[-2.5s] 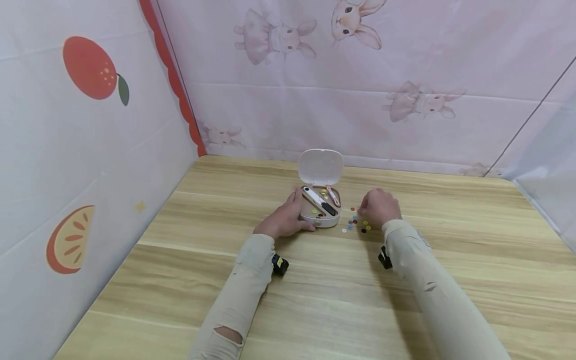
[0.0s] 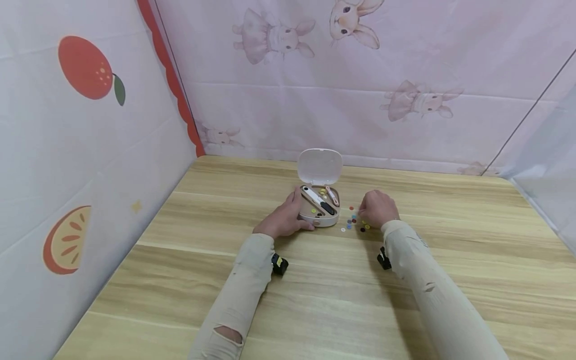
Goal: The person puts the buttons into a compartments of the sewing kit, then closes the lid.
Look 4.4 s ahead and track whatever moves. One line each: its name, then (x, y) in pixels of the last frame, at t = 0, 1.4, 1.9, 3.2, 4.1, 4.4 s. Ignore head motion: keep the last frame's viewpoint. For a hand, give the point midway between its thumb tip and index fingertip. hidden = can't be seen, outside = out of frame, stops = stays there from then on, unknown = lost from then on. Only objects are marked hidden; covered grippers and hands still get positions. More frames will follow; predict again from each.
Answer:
small pink button: (359, 213) (341, 198) (326, 201) hidden hidden hidden
right hand: (360, 216) (342, 201) (325, 204) (312, 212) stops

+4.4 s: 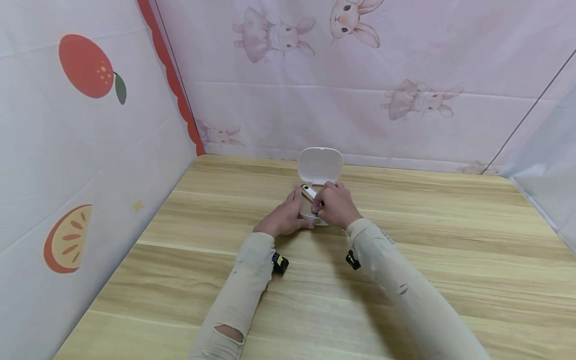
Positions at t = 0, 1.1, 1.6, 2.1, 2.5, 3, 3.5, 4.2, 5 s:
right hand: (312, 212) (312, 212) (321, 204) (339, 200) (345, 204) (347, 207) (350, 209) stops

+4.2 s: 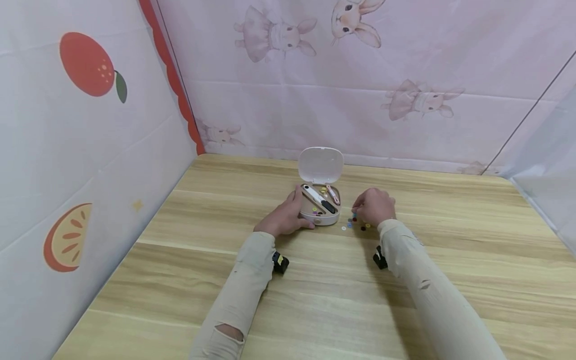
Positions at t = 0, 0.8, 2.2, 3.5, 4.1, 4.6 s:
orange button: (354, 210) (355, 210) (335, 199) (311, 209) stops
right hand: (350, 211) (352, 211) (333, 200) (308, 209) stops

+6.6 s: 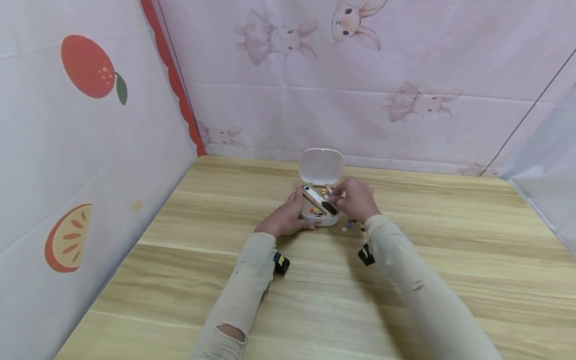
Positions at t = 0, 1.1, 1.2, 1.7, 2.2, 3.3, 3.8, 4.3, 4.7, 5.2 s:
turquoise button: hidden (354, 216) (354, 216) (355, 217) (356, 217) (358, 216) (359, 217) (358, 217) (354, 208) (342, 199)
right hand: (327, 200) (353, 211) (353, 213) (353, 216) (353, 216) (356, 216) (357, 216) (357, 215) (352, 208) (339, 202)

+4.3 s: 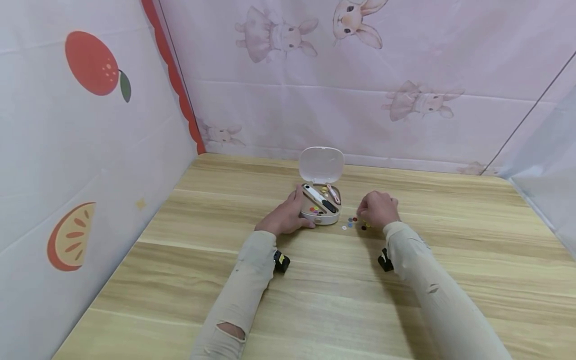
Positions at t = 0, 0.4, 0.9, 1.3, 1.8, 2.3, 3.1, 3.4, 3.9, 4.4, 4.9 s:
turquoise button: (358, 216) (354, 207) (342, 198) (329, 199) (321, 207) (320, 208) stops
right hand: (357, 214) (352, 207) (339, 201) (325, 203) (317, 209) stops

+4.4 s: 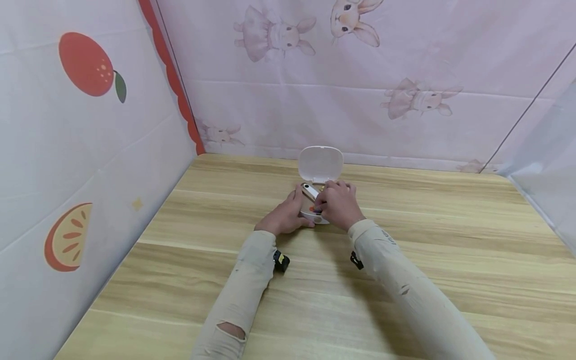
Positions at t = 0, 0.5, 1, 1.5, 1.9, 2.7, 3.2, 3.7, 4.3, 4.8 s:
right hand: (315, 210) (313, 210) (324, 201) (343, 203) (349, 209) (350, 217) (352, 216) stops

